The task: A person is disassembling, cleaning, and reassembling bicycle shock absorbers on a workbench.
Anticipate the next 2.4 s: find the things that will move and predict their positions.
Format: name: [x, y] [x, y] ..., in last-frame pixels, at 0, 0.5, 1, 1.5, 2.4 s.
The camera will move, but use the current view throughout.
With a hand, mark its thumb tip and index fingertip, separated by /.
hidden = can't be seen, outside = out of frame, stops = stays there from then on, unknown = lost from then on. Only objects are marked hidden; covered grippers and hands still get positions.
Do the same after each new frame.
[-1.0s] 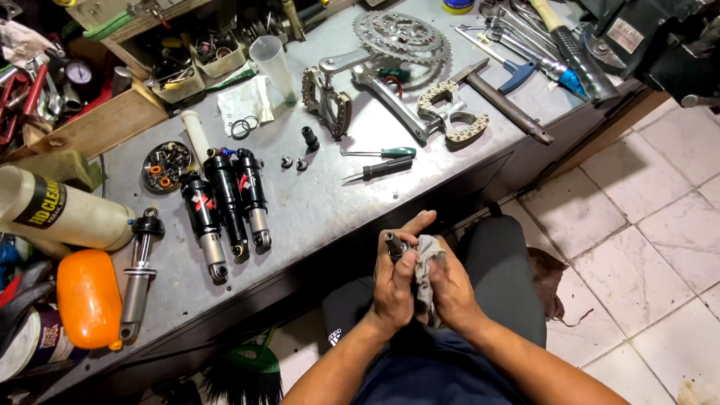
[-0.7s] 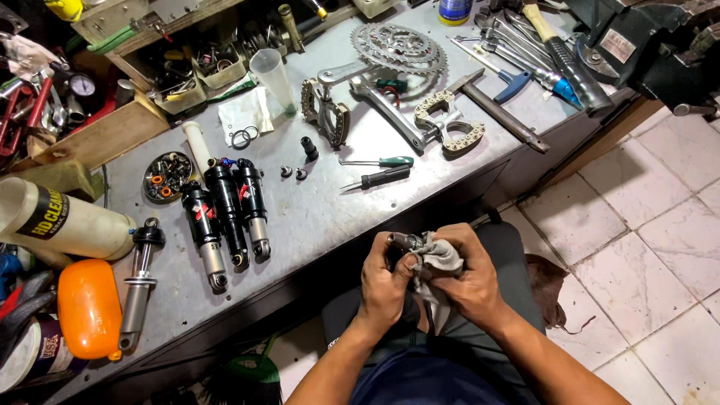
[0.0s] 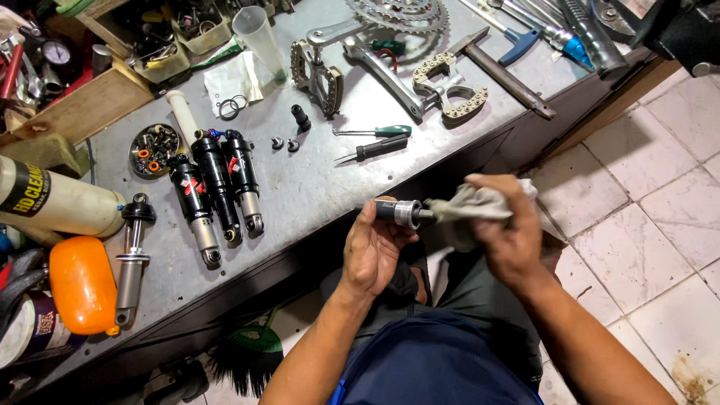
black and silver shock damper shaft: [397, 211] [382, 239] [322, 164] [312, 160] [310, 165]
grey cleaning rag: [475, 210] [458, 238] [494, 221] [458, 230] [456, 230]
left hand: [372, 205]/[397, 201] [366, 223]/[379, 219] [334, 176]/[320, 156] [315, 173]/[306, 145] [342, 203]/[330, 184]
right hand: [473, 218]/[473, 183] [457, 204]/[445, 202] [509, 192]/[504, 178] [467, 211]/[462, 203] [468, 213]/[471, 210]

